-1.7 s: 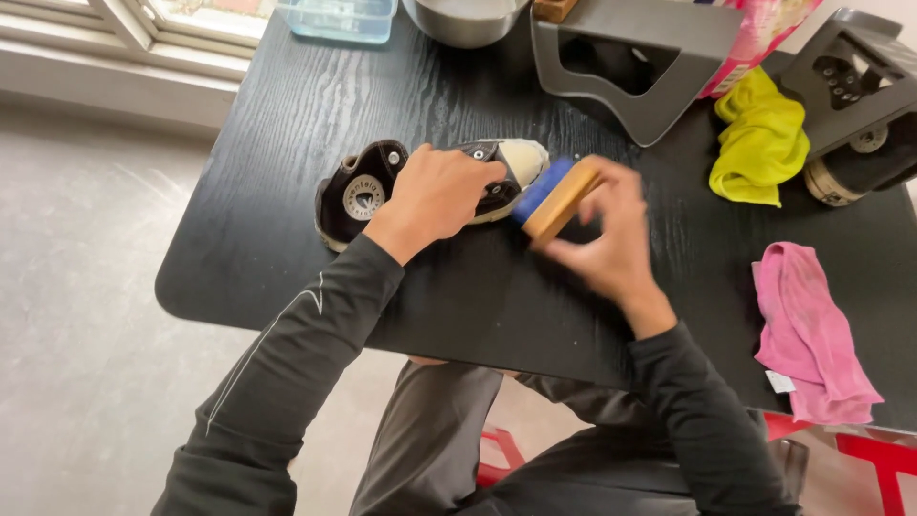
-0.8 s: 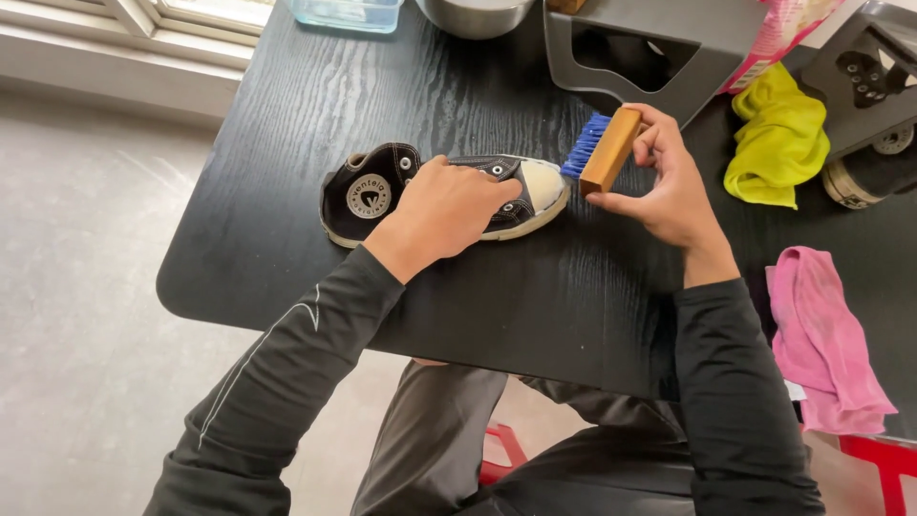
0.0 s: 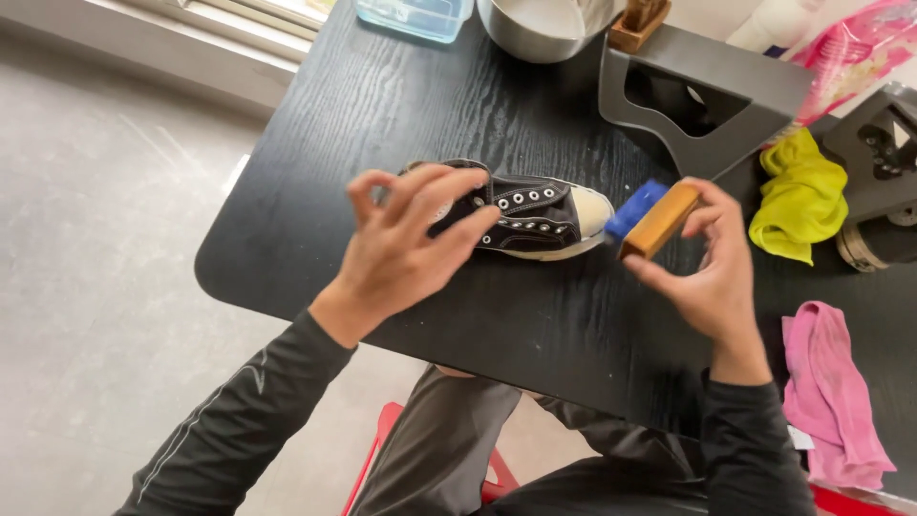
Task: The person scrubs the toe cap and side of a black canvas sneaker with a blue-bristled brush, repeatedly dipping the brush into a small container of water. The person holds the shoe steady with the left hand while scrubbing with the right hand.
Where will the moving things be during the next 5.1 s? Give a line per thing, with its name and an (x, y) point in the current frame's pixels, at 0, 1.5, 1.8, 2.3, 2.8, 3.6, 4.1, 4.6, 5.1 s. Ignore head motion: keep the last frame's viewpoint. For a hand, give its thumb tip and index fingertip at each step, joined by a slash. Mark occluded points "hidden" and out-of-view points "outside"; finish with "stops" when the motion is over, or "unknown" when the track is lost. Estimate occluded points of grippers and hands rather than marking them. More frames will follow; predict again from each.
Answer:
black canvas high-top sneaker: (502, 212) (459, 194) (459, 195) (459, 194) (465, 197) (504, 215) (515, 233) (497, 220) (496, 213)
wooden brush with blue bristles: (653, 218) outside outside outside outside (679, 19) (684, 251) (624, 266) (634, 241)
left hand: (473, 212)/(490, 221) (396, 243)/(380, 176) (396, 246)/(381, 179) (396, 247)/(381, 179) (393, 243)/(383, 180) (411, 242)/(397, 195) (542, 262)/(579, 246) (517, 226)/(525, 215) (524, 218)/(537, 216)
right hand: (630, 259)/(690, 234) outside outside outside outside (739, 4)/(690, 9) (707, 274)/(709, 247) (577, 304)/(639, 270) (589, 283)/(661, 255)

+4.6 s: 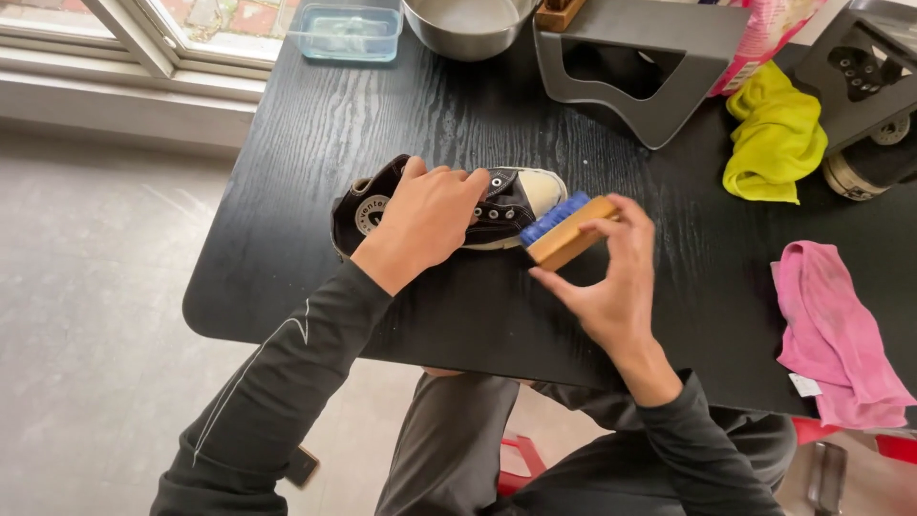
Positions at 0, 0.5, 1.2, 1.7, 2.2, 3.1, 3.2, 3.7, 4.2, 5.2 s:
black canvas high-top sneaker: (447, 209) (442, 203) (434, 201) (437, 202) (441, 200) (440, 201) (441, 204) (441, 203) (439, 204) (431, 189)
wooden brush with blue bristles: (567, 229) (573, 203) (591, 193) (580, 216) (549, 226) (581, 196) (588, 184) (577, 200) (535, 236) (539, 219)
left hand: (468, 212)/(472, 199) (470, 202)/(483, 198) (458, 207)/(465, 199) (459, 207)/(469, 202) (461, 202)/(477, 196) (464, 212)/(475, 207) (464, 212)/(475, 208) (463, 204)/(477, 199) (463, 207)/(474, 203) (458, 192)/(464, 181)
right hand: (530, 276)/(582, 231) (539, 253)/(602, 212) (560, 239)/(635, 210) (548, 265)/(615, 242) (543, 271)/(603, 233) (579, 247)/(632, 206) (577, 239)/(635, 202) (556, 250)/(620, 232) (525, 272)/(591, 254) (522, 260)/(595, 236)

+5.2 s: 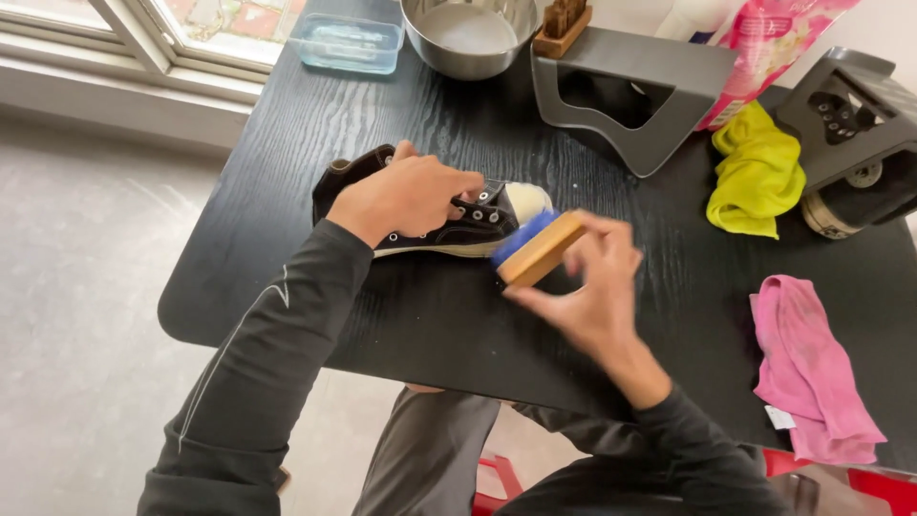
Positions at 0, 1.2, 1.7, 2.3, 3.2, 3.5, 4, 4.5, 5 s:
wooden brush with blue bristles: (536, 247) (582, 167) (568, 206) (516, 232) (556, 201) (573, 213) (582, 209) (527, 239) (546, 233)
left hand: (457, 213)/(463, 203) (451, 204)/(452, 195) (450, 205)/(452, 195) (458, 193)/(460, 185) (456, 200)/(456, 191) (449, 207)/(451, 197) (452, 208)/(453, 198) (454, 206)/(456, 196) (453, 209)/(459, 201)
right hand: (517, 286)/(591, 268) (565, 196)/(611, 173) (544, 239)/(587, 203) (496, 267)/(515, 232) (522, 237)/(556, 210) (539, 242)/(573, 215) (542, 238)/(573, 212) (501, 274)/(526, 243) (516, 264)/(550, 236)

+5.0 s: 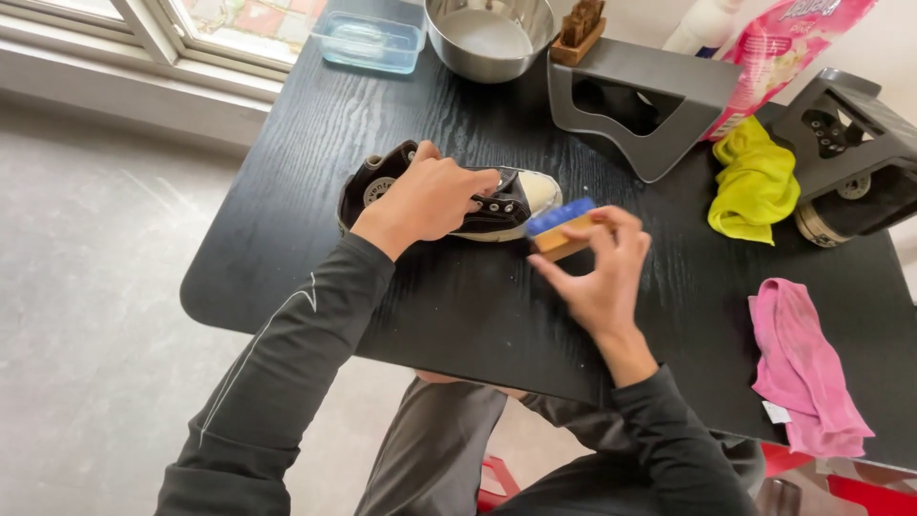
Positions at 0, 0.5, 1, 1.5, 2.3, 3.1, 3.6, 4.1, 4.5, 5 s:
wooden brush with blue bristles: (565, 229) (545, 236) (580, 212) (575, 205) (580, 203) (566, 215) (523, 242) (577, 211) (637, 206) (642, 209)
left hand: (473, 205)/(480, 197) (476, 205)/(480, 196) (474, 204)/(481, 193) (475, 204)/(479, 192) (474, 186)/(473, 176) (474, 187)/(473, 179) (473, 193)/(471, 184) (473, 199)/(472, 188) (473, 210)/(479, 199) (497, 249)/(497, 239)
right hand: (534, 259)/(569, 232) (518, 273)/(548, 244) (550, 244)/(583, 217) (542, 242)/(573, 216) (539, 234)/(575, 210) (527, 245)/(563, 220) (507, 272)/(537, 246) (547, 239)/(582, 217) (678, 213)/(656, 204) (689, 228)/(665, 209)

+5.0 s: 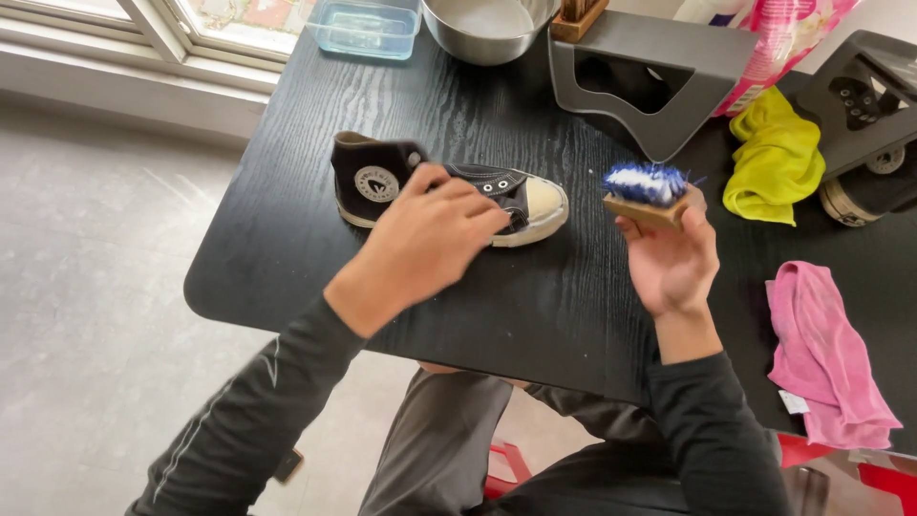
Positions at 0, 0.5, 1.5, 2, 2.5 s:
wooden brush with blue bristles: (645, 193) (496, 292) (319, 256) (302, 193) (303, 178)
left hand: (491, 240)/(491, 229) (509, 356)/(481, 236) (346, 321)/(291, 205) (317, 240)/(278, 155) (315, 224)/(258, 108)
right hand: (693, 212)/(669, 192) (485, 362)/(524, 312) (508, 348)/(537, 306) (593, 356)/(610, 330) (778, 353)/(835, 326)

